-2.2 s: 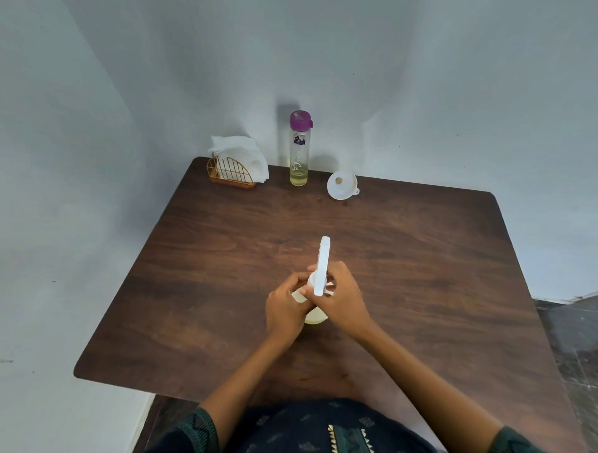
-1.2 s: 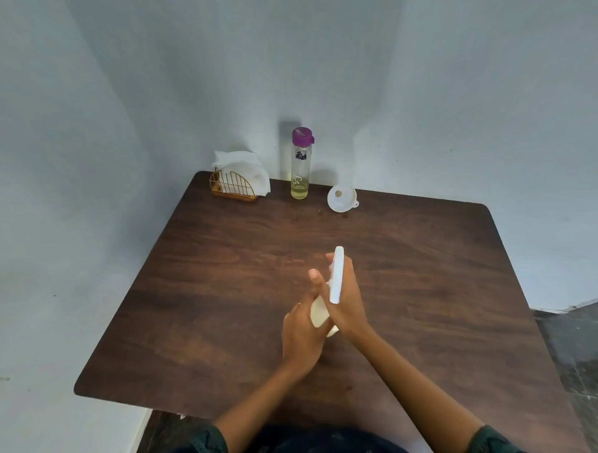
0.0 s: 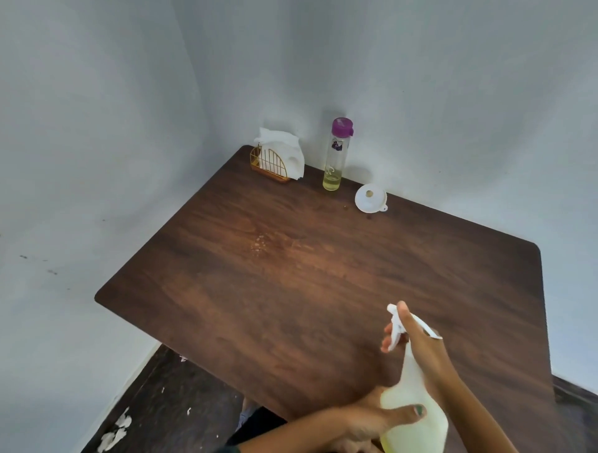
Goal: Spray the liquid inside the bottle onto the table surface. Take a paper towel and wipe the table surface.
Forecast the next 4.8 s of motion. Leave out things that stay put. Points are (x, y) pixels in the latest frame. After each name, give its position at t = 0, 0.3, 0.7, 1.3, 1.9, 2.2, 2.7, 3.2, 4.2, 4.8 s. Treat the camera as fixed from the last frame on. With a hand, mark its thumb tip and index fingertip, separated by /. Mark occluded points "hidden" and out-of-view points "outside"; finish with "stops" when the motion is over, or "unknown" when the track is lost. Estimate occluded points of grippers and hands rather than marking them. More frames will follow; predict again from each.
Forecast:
white spray bottle with yellow liquid: (413, 397) (418, 407) (396, 356) (413, 243) (432, 201) stops
left hand: (423, 399)/(419, 392) (436, 412)/(421, 399) (415, 370)/(388, 343) (429, 258)/(393, 237) (447, 222)/(416, 197) (443, 222)/(416, 197) (374, 231)/(378, 228) (272, 193)/(280, 190) (272, 155)/(282, 146) (275, 154)/(280, 147)
right hand: (400, 305)/(384, 329) (398, 315)/(383, 330) (379, 317)/(389, 304) (418, 223)/(427, 216) (436, 187)/(448, 180) (435, 189)/(447, 181) (400, 240)/(397, 235) (285, 199)/(280, 193) (279, 160)/(286, 156) (289, 154)/(290, 151)

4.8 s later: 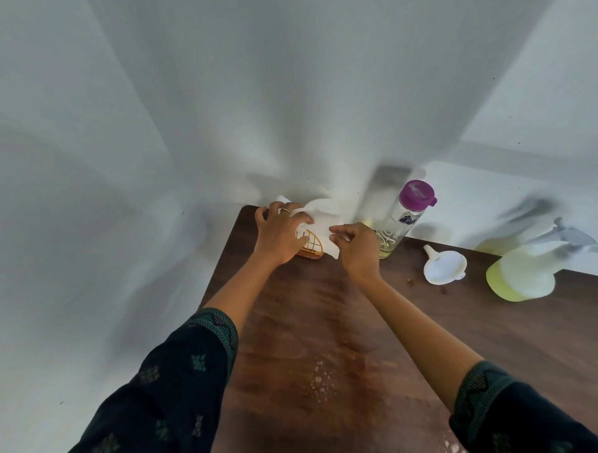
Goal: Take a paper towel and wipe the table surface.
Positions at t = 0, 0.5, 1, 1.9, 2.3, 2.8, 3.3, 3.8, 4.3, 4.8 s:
white paper towel: (323, 230) (336, 230) (374, 326) outside (416, 452) outside outside (377, 429) (376, 416) (358, 310)
left hand: (307, 232)/(310, 218) (305, 235)/(306, 217) (358, 340)/(369, 306) outside/(424, 433) (369, 410)/(396, 405) (387, 423)/(416, 417) (396, 433)/(401, 417) (366, 416)/(389, 414) (329, 415)/(349, 408) (240, 447)/(224, 421)
right hand: (334, 235)/(332, 227) (356, 214)/(354, 212) (412, 287)/(408, 281) (450, 434)/(441, 436) outside/(434, 439) (448, 429)/(432, 415) (423, 433)/(408, 418) outside/(357, 414) (377, 431)/(368, 398) (365, 326)/(361, 295)

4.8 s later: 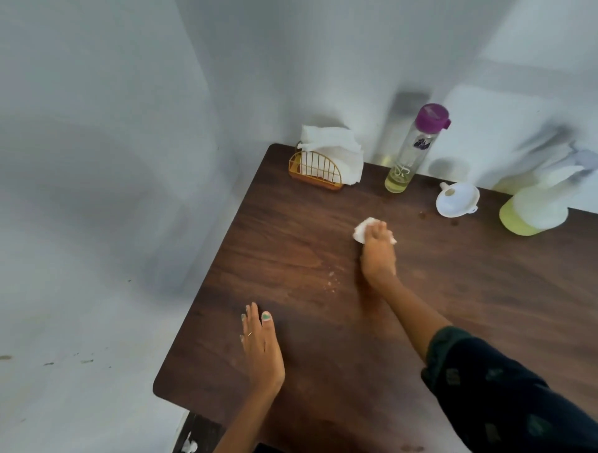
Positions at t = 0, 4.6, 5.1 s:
white paper towel: (370, 232) hidden (419, 317)
left hand: (264, 316)/(252, 302) (347, 370)/(314, 345) (357, 376)/(321, 348)

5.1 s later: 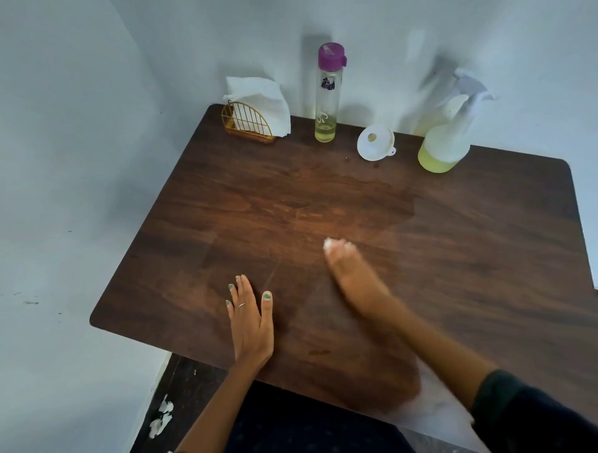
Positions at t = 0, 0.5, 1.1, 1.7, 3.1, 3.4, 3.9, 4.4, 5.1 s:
white paper towel: (335, 247) (420, 213) (428, 228) (441, 238) (329, 297) (318, 290) (318, 281) (328, 213) (210, 246)
left hand: (265, 292)/(240, 275) (268, 294)/(242, 276) (273, 295)/(247, 276) (274, 297)/(248, 278) (321, 291)/(324, 287) (317, 286)/(325, 287) (317, 276)/(324, 276) (265, 262)/(275, 258) (192, 265)/(185, 260)
right hand: (347, 262)/(337, 248) (420, 241)/(419, 209) (444, 259)/(434, 220) (451, 271)/(445, 234) (339, 287)/(337, 285) (333, 284)/(323, 276) (339, 276)/(338, 261) (338, 210)/(331, 206) (219, 279)/(214, 249)

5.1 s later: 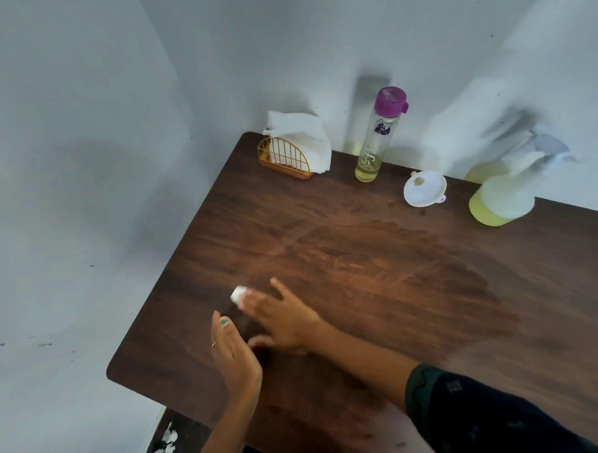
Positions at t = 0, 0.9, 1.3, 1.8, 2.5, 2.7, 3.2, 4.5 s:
white paper towel: (241, 296) (418, 229) (399, 258) (373, 297) (386, 332) (321, 419) (397, 367) (514, 334)
left hand: (223, 322)/(214, 311) (259, 351)/(246, 331) (263, 357)/(250, 337) (274, 371)/(264, 348) (287, 385)/(272, 358) (288, 385)/(273, 358) (292, 395)/(276, 366) (292, 417)/(277, 378)
right hand: (250, 337)/(244, 298) (394, 249)/(410, 226) outside/(272, 405) (356, 336)/(367, 299) (367, 381)/(381, 336) outside/(334, 426) (377, 424)/(388, 364) (467, 341)/(499, 327)

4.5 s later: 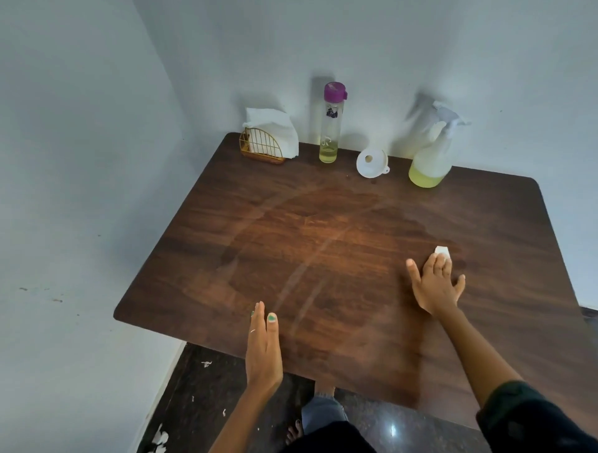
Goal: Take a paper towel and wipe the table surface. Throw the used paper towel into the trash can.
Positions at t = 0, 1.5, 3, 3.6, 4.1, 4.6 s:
white paper towel: (442, 254) (264, 316) (303, 326) (322, 352) (479, 290) outside
left hand: (271, 315)/(260, 301) (255, 313)/(239, 298) (288, 336)/(266, 319) (319, 355)/(334, 345) (472, 296)/(481, 294) outside
right hand: (408, 263)/(434, 256) (268, 360)/(266, 331) (314, 370)/(313, 356) (328, 355)/(328, 350) (478, 294)/(481, 285) outside

